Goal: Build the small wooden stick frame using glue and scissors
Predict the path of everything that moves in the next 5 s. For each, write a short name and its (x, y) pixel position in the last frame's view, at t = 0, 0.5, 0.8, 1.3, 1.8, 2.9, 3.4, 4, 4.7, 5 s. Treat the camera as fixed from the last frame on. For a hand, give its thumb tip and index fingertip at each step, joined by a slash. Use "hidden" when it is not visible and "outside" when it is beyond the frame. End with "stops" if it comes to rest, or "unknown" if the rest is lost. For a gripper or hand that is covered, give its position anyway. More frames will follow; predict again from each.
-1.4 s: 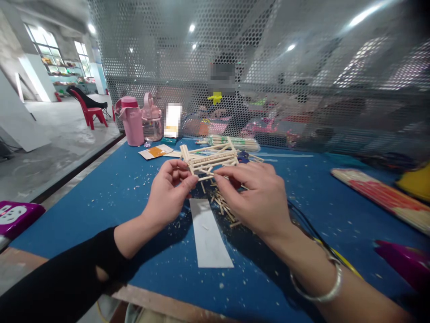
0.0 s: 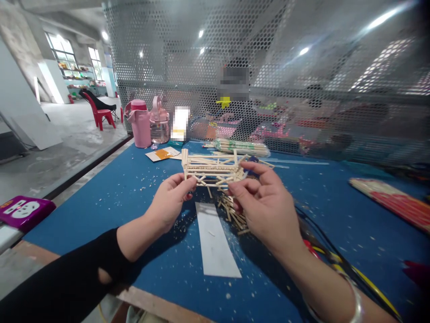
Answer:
small wooden stick frame: (212, 170) (214, 175) (214, 175) (213, 174) (214, 175) (215, 173) (215, 174) (217, 183) (220, 165) (220, 164)
left hand: (196, 177)/(195, 179) (198, 174)/(203, 183) (196, 174)/(203, 182) (198, 174)/(204, 183) (199, 174)/(206, 182) (200, 173)/(206, 179) (201, 175)/(204, 185) (195, 177)/(197, 191) (180, 159)/(181, 166) (186, 166)/(181, 185)
right hand: (227, 180)/(238, 168) (229, 196)/(220, 192) (256, 185)/(255, 183) (226, 203)/(214, 193) (221, 190)/(222, 192) (217, 190)/(215, 191) (231, 191)/(221, 186) (241, 173)/(231, 169) (248, 163)/(235, 167) (253, 164)/(241, 169)

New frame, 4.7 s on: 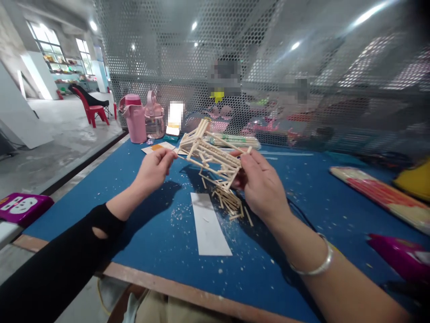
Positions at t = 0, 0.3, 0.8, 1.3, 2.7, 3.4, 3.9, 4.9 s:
small wooden stick frame: (213, 156) (213, 155) (212, 154) (202, 155) (187, 174) (188, 176) (188, 176) (184, 173)
left hand: (176, 152)/(177, 159) (181, 158)/(177, 177) (192, 166)/(191, 166) (202, 169)/(201, 169) (184, 184)/(187, 175) (185, 181)/(189, 181) (186, 181)/(189, 181) (178, 166)/(183, 158)
right hand: (238, 153)/(227, 158) (242, 154)/(233, 159) (240, 157)/(232, 162) (213, 173)/(207, 174) (201, 165)/(197, 172) (193, 175)/(194, 185) (192, 176)/(192, 184) (225, 147)/(225, 164)

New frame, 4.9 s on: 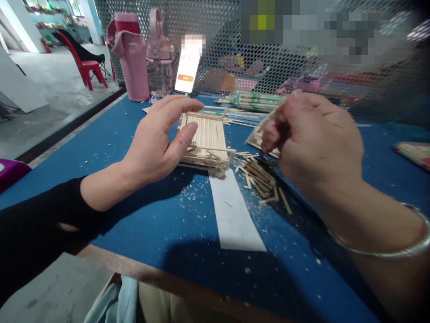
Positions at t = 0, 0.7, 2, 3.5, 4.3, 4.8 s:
left hand: (196, 125)/(204, 112) (203, 59)/(195, 68) (192, 73)/(191, 88) (202, 148)/(203, 153) (194, 154)/(203, 148) (193, 145)/(197, 142)
right hand: (278, 94)/(275, 124) (293, 144)/(293, 135) (278, 137)/(283, 175) (216, 155)/(214, 151) (265, 138)/(253, 130) (226, 199)/(228, 207)

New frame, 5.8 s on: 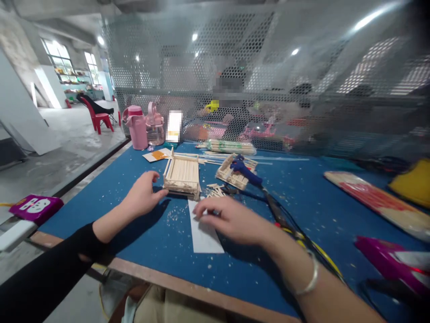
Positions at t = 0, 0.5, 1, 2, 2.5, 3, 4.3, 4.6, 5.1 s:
small wooden stick frame: (182, 175) (186, 172) (183, 168) (184, 170) (186, 174) (189, 176) (191, 178) stops
white paper strip: (204, 230) (206, 214) (216, 218) (222, 211) (199, 228) stops
left hand: (167, 191)/(162, 181) (177, 183)/(174, 179) (177, 165)/(176, 161) (175, 169)/(174, 165) (178, 177)/(175, 172) (180, 180)/(178, 175) (200, 200)/(199, 195) (189, 196)/(203, 168) (197, 194)/(205, 163)
right hand: (201, 217)/(197, 222) (198, 223)/(200, 232) (215, 209)/(224, 216) (224, 198)/(222, 214) (220, 186)/(216, 190) (223, 171)/(227, 180) (201, 188)/(204, 196) (209, 182)/(208, 187) (203, 182)/(203, 189)

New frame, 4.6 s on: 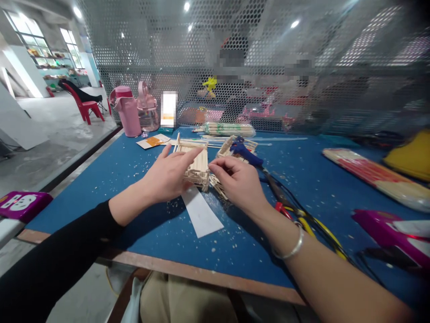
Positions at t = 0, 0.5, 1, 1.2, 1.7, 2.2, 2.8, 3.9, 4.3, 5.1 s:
left hand: (189, 181)/(203, 150) (198, 179)/(206, 145) (199, 170)/(210, 145) (199, 172)/(209, 147) (199, 171)/(208, 151) (194, 177)/(209, 149) (193, 172)/(208, 153) (181, 174)/(191, 160) (182, 173)/(192, 164) (185, 173)/(191, 163)
right hand: (211, 164)/(209, 170) (204, 166)/(204, 173) (206, 165)/(206, 175) (206, 170)/(205, 176) (205, 170)/(205, 176) (203, 169)/(202, 175) (200, 176)/(201, 175) (197, 173)/(200, 170) (198, 174)/(199, 173) (199, 172)/(195, 170)

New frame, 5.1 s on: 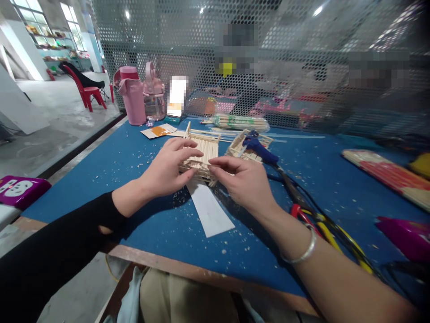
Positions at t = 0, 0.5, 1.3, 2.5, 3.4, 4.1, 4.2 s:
small wooden stick frame: (202, 157) (203, 157) (203, 153) (207, 135) (203, 143) stops
left hand: (195, 167)/(202, 156) (193, 155)/(196, 155) (191, 148)/(180, 137) (219, 150)/(202, 146) (217, 161)/(206, 148) stops
right hand: (210, 166)/(206, 164) (231, 151)/(232, 147) (213, 164)/(214, 165) (250, 141)/(250, 142) (230, 154)/(226, 160) (225, 156)/(226, 156) (225, 157)/(229, 156)

